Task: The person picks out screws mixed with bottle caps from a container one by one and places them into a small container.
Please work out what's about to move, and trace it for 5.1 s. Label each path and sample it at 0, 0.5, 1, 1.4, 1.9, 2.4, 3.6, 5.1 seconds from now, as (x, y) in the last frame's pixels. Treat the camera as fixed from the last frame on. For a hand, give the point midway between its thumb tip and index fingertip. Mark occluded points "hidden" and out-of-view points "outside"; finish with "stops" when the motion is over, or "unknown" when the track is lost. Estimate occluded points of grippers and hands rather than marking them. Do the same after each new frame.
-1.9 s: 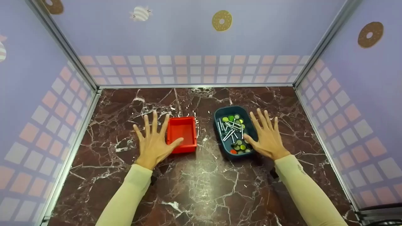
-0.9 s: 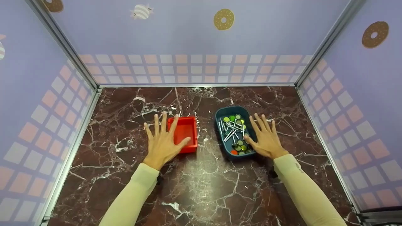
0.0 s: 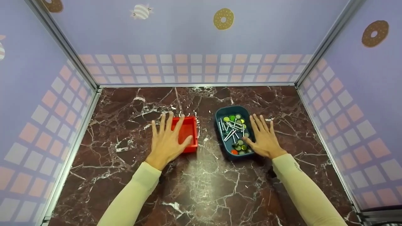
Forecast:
left hand: (185, 123) (189, 123) (196, 122) (203, 124) (213, 125) (225, 124) (236, 126) (232, 124)

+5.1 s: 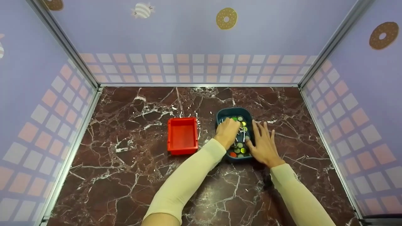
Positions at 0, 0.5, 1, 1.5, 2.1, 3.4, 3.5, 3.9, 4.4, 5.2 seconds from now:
silver screw: hidden hidden (221, 122) (206, 122) (186, 126) hidden hidden hidden (181, 139) (181, 139)
left hand: (233, 126) (225, 123) (211, 120) (198, 120) (180, 125) (184, 123) (185, 123) (197, 119) (211, 118) (230, 122)

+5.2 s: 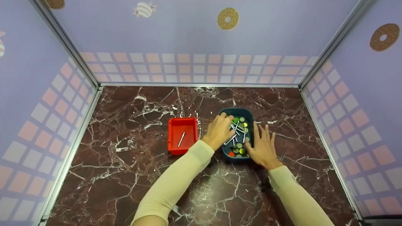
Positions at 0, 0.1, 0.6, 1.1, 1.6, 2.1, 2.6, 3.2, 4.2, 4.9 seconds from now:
left hand: (231, 123) (233, 122) (238, 120) (238, 120) (236, 122) (237, 123) (237, 124) (234, 117) (222, 113) (202, 113)

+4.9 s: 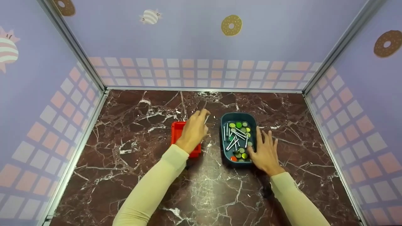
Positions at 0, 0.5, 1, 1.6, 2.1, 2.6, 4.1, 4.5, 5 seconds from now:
silver screw: (207, 119) (191, 123) (183, 126) (184, 129) (186, 133) hidden (184, 137) stops
left hand: (205, 117) (190, 119) (182, 123) (182, 126) (184, 126) (189, 120) (231, 122) unknown

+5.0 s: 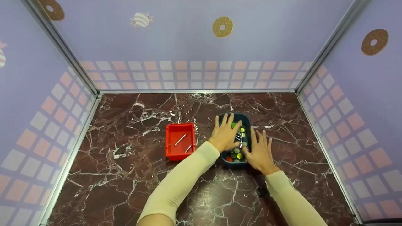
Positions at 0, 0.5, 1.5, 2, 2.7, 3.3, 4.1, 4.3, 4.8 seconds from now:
left hand: (238, 129) (238, 131) (236, 132) (235, 132) (236, 131) (235, 133) (232, 126) (231, 124) (212, 120)

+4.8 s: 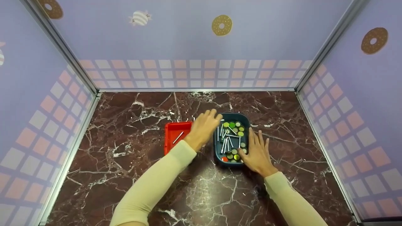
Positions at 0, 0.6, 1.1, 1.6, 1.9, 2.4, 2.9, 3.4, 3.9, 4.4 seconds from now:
silver screw: (222, 121) hidden hidden hidden hidden hidden (184, 138) (185, 142) stops
left hand: (211, 119) (186, 118) (179, 121) (178, 124) (179, 125) (180, 130) (181, 130) (186, 122) (197, 118) unknown

